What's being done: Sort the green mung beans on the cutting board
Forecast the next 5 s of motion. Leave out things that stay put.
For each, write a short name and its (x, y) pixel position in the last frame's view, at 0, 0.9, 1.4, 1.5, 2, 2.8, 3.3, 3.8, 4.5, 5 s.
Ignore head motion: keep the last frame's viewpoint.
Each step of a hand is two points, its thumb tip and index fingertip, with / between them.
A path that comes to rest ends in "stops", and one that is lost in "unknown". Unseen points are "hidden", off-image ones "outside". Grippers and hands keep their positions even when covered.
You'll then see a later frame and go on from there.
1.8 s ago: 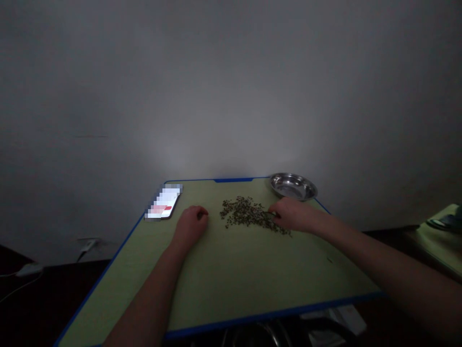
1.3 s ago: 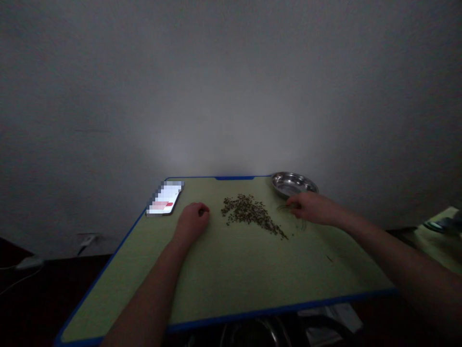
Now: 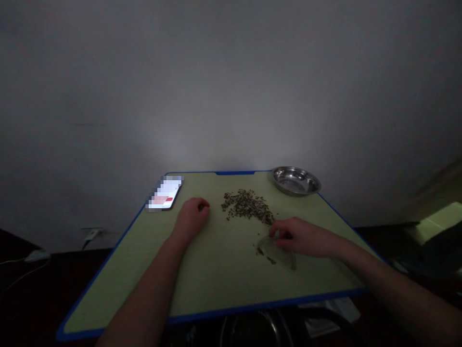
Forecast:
clear plastic protractor: (277, 252) (288, 260) (289, 259) (288, 261) (286, 267) (283, 255) (280, 253) (282, 257) (273, 253) (257, 244)
small cluster of mung beans: (266, 254) (267, 260) (266, 260) (266, 260) (266, 261) (264, 263) stops
right hand: (279, 244)/(272, 241) (284, 251)/(280, 253) (285, 248)/(282, 251) (284, 251)/(280, 253) (280, 257)/(275, 259) (279, 241)/(272, 242) (276, 241)/(269, 244) (278, 246)/(271, 246) (272, 242)/(263, 243) (263, 238)/(253, 242)

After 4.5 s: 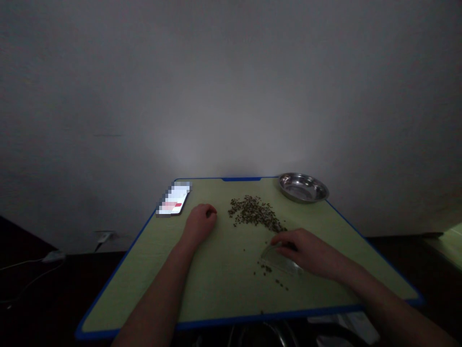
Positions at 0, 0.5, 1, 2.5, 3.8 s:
clear plastic protractor: (281, 260) (264, 251) (273, 254) (276, 263) (272, 250)
right hand: (279, 249)/(270, 250) (270, 245)/(259, 248) (277, 246)/(270, 250) (272, 251)/(268, 256) (273, 239)/(270, 243)

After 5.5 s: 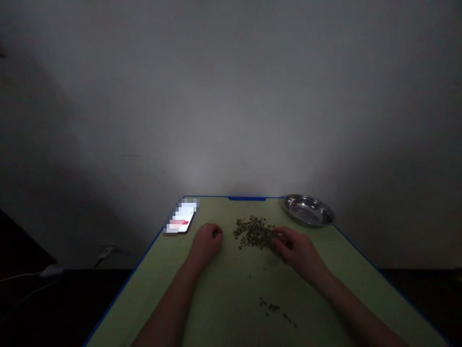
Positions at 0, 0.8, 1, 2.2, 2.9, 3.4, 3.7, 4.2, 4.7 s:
clear plastic protractor: (273, 251) (264, 258) (269, 254) (277, 277) (255, 261) (250, 249) (240, 252) (264, 252) (256, 248)
right hand: (273, 239)/(269, 233) (269, 245)/(263, 239) (270, 243)/(265, 237) (278, 265)/(272, 269) (256, 250)/(252, 253) (248, 240)/(245, 243) (239, 243)/(236, 245) (265, 244)/(262, 247) (254, 238)/(252, 239)

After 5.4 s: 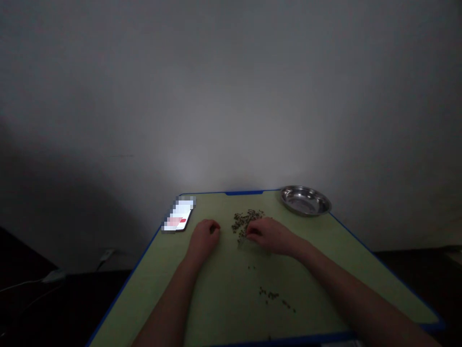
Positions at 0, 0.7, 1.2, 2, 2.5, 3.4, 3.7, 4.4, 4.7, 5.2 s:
clear plastic protractor: (251, 243) (260, 279) (263, 279) (270, 308) (287, 307) (278, 321) (279, 322) (290, 274) (315, 242) (293, 214)
small cluster of mung beans: (274, 297) (274, 297) (274, 299) (281, 327) (281, 328) hidden hidden hidden hidden hidden
right hand: (250, 238)/(248, 240) (252, 268)/(249, 271) (257, 267)/(255, 270) (262, 292)/(258, 295) (277, 289)/(276, 293) (268, 305)/(265, 309) (269, 307)/(265, 309) (285, 260)/(288, 268) (306, 228)/(308, 234) (288, 208)/(283, 207)

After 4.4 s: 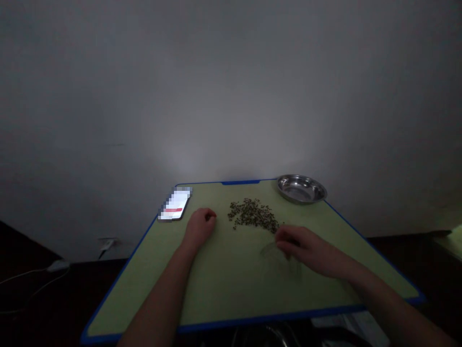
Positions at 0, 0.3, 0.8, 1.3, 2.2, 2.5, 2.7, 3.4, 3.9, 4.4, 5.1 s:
clear plastic protractor: (282, 257) (308, 228) (288, 201) (258, 192) (296, 220) (298, 241) (298, 244) (286, 241) (265, 223) (260, 210) (234, 197)
pile of mung beans: (253, 215) (253, 215) (253, 215) (253, 215) (253, 215) (253, 215) (253, 215) (253, 215) (249, 214) (244, 213) (245, 216)
right hand: (278, 244)/(281, 252) (300, 215)/(302, 220) (283, 195)/(279, 195) (252, 188)/(253, 184) (299, 215)/(291, 215) (301, 233)/(295, 235) (303, 243)/(295, 238) (294, 240)/(287, 242) (271, 220)/(268, 225) (260, 207)/(260, 211) (238, 195)/(237, 198)

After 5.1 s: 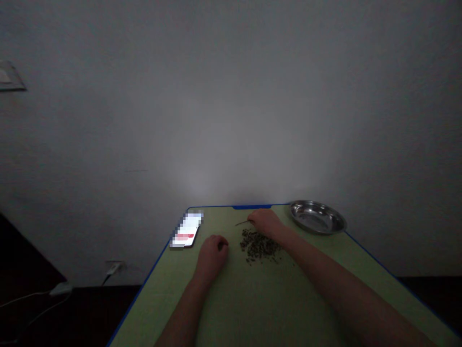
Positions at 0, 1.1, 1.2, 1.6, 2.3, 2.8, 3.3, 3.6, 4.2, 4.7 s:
clear plastic protractor: (248, 223) (275, 227) (274, 225) (270, 217) (269, 234) (276, 235) (274, 233) (274, 243) (290, 289) (276, 271)
pile of mung beans: (259, 245) (267, 244) (267, 245) (267, 245) (265, 246) (270, 251) stops
right hand: (251, 221)/(250, 223) (279, 226)/(272, 229) (277, 222)/(273, 225) (278, 218)/(273, 217) (275, 230)/(270, 232) (282, 233)/(278, 235) (279, 230)/(275, 230) (281, 239)/(274, 239) (307, 296)/(292, 294) (292, 276)/(280, 273)

